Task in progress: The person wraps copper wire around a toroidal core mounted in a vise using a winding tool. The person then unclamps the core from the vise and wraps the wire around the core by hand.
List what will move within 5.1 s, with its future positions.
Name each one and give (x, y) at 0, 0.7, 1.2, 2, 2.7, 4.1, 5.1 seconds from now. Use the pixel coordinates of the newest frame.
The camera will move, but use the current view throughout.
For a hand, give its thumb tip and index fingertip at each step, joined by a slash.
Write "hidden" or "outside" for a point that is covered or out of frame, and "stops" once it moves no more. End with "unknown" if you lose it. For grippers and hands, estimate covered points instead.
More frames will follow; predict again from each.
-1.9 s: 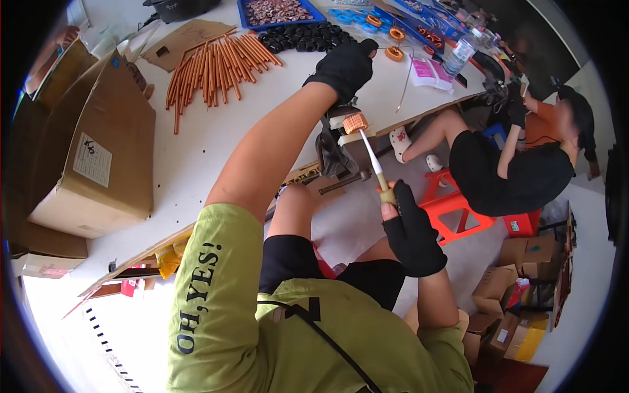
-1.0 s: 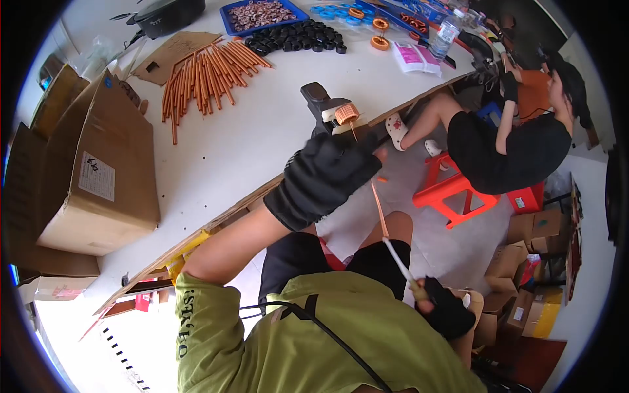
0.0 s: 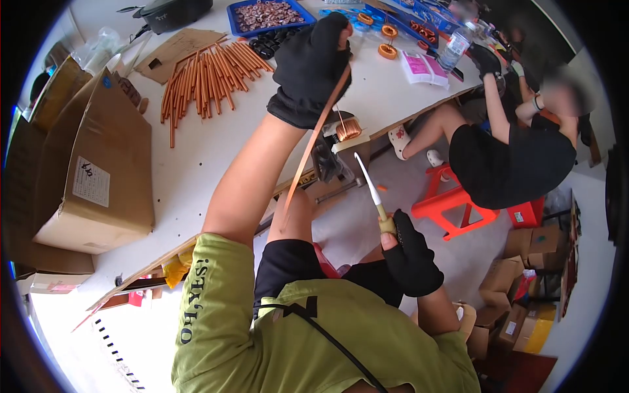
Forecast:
winding hook tool with white tip and tan handle: (381, 211) (376, 174) (401, 268) (371, 198) (358, 187) (368, 203) (386, 237)
length of copper wire: (332, 101) (374, 40) (371, 191) (294, 34) (339, 57) (393, 73) (467, 133)
left hand: (343, 32)/(342, 26) (351, 70)/(356, 63) (356, 157)/(365, 146) (348, 56)/(348, 59) (370, 35)/(367, 29) (358, 80)/(356, 80) (430, 106)/(448, 104)
right hand: (385, 237)/(390, 216) (380, 193)/(376, 180) (406, 291)/(408, 277) (374, 223)/(370, 214) (368, 204)/(346, 210) (370, 229)/(375, 215) (391, 261)/(396, 245)

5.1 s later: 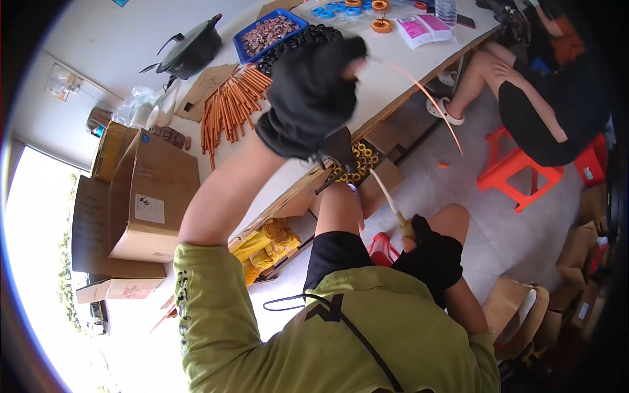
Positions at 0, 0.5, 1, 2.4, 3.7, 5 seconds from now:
winding hook tool with white tip and tan handle: (401, 218) (364, 199) (336, 180) (372, 207) (399, 207) (336, 158)
length of copper wire: (413, 81) (337, 34) (323, 32) hidden (335, 94) hidden
left hand: (354, 73)/(365, 62) (288, 42)/(287, 33) (300, 57)/(301, 56) (312, 91)/(310, 88) (367, 36)/(365, 26) (302, 59)/(300, 54)
right hand: (408, 243)/(414, 225) (372, 223)/(376, 209) (345, 205)/(339, 207) (378, 235)/(383, 228) (403, 226)/(403, 208) (347, 173)/(326, 185)

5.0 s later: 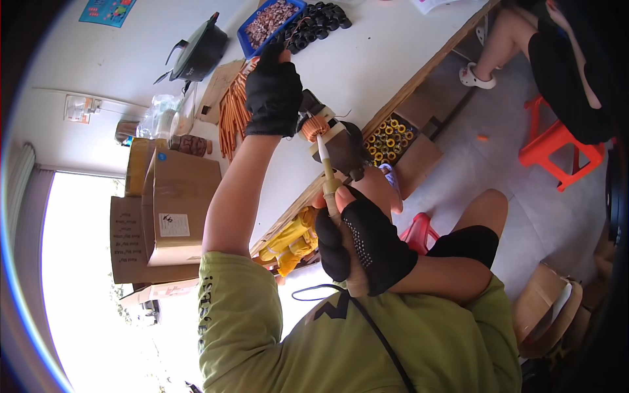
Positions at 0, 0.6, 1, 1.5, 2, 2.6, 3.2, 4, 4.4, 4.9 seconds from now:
winding hook tool with white tip and tan handle: (329, 174) (341, 188) (352, 231) (357, 223) (348, 197) (337, 182) (386, 206) (429, 188) (405, 199) (385, 200)
length of copper wire: hidden hidden hidden (337, 102) hidden hidden (290, 112) (391, 62) (360, 31) (343, 36)
left hand: (286, 54)/(284, 48) (272, 50)/(272, 45) (367, 19)/(388, 9) (378, 19)/(399, 18) (290, 46)/(289, 40) (278, 83)/(276, 80) (294, 112)/(289, 98) (360, 69)/(370, 63) (326, 44)/(339, 33) (326, 47)/(335, 36)
right hand: (342, 193)/(320, 206) (356, 209)/(338, 218) (361, 255)/(361, 241) (367, 248)/(366, 236) (358, 234)/(360, 241) (348, 214)/(334, 222) (399, 236)/(392, 220) (429, 209)/(428, 196) (412, 227)/(412, 196) (397, 224)/(390, 210)

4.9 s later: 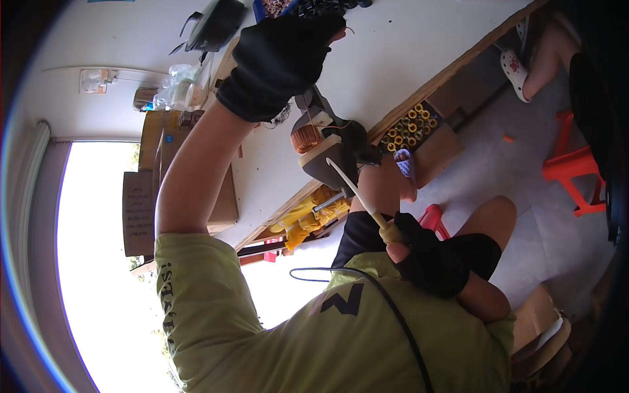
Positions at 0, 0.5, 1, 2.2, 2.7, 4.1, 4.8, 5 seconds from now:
winding hook tool with white tip and tan handle: (380, 220) (336, 205) (316, 188) (340, 208) (349, 213) (423, 234) (355, 216) (331, 199)
length of copper wire: (349, 28) hidden hidden hidden hidden (370, 68) hidden hidden
left hand: (326, 42)/(338, 29) (291, 46)/(292, 32) (295, 54)/(296, 45) (292, 73)/(293, 69) (299, 80)/(293, 67) (342, 93)/(349, 80) (292, 92)/(293, 97) (275, 114)/(286, 119)
right hand: (387, 250)/(385, 230) (348, 240)/(332, 243) (331, 217)/(307, 229) (346, 238)/(345, 230) (363, 233)/(357, 224) (424, 250)/(418, 246) (390, 266)/(383, 262) (354, 260)/(344, 259)

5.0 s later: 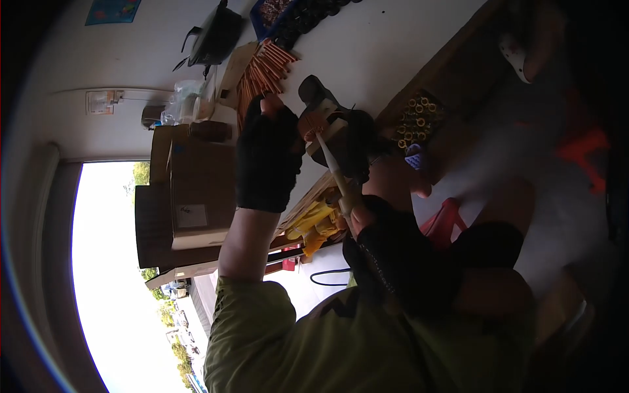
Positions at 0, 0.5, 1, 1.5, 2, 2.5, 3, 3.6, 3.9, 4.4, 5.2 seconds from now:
winding hook tool with white tip and tan handle: (343, 186) (375, 183) (551, 186) (325, 87) (319, 78) stops
copper-wound toroidal core: (313, 124) (313, 124) (313, 124) (313, 124) (313, 124) (315, 127) (264, 177) (337, 211) (336, 205) (358, 213) (336, 214)
length of copper wire: hidden hidden (331, 147) (324, 137) (317, 125) (284, 145) (244, 169) (304, 188) (326, 195) (329, 206) (333, 220)
metal vise handle: (341, 191) (341, 191) (341, 191) (349, 187) (358, 182) (358, 175) (359, 167) stops
left hand: (279, 103)/(290, 109) (266, 108)/(288, 110) (313, 146)/(310, 120) (325, 118)/(304, 94) (279, 129)/(272, 106) (304, 141)/(286, 120) (222, 178)/(240, 170) (287, 191)/(319, 204) (293, 207)/(322, 200) (313, 189)/(357, 203) (290, 193)/(323, 204)
right hand: (371, 246)/(360, 247) (384, 217)/(371, 225) (536, 217)/(547, 188) (343, 77)/(336, 68) (417, 145)/(390, 146) (339, 159)/(350, 141) (340, 234)/(344, 211) (300, 256)/(306, 244) (332, 229)/(337, 219) (344, 226)/(343, 226) (335, 232)/(335, 210)

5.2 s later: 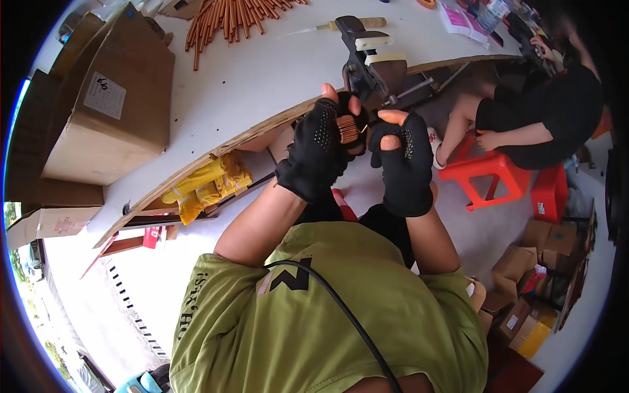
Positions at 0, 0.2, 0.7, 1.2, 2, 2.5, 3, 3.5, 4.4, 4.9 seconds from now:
copper-wound toroidal core: (348, 130) (355, 132) (350, 141) (343, 126) (346, 138) (350, 135) (356, 145) (346, 124) (351, 129) (347, 138)
length of copper wire: (365, 128) (374, 131) (364, 129) (355, 128) (367, 138) (368, 132) (370, 126) (372, 120) (381, 122) (348, 116)
left hand: (320, 87)/(353, 111) (327, 94)/(360, 115) (338, 99)/(358, 133) (332, 92)/(349, 116) (331, 100)/(352, 132) (344, 105)/(363, 122) (346, 102)/(364, 131) (358, 141)/(355, 97) (352, 135)/(365, 114) (334, 129)/(354, 126)
right hand: (382, 134)/(380, 115) (366, 139)/(368, 121) (364, 137)/(362, 141) (353, 143)/(357, 122) (350, 150)/(356, 125) (355, 140)/(349, 126) (366, 122)/(361, 120) (415, 121)/(402, 95) (388, 119)/(385, 115) (374, 140)/(367, 142)

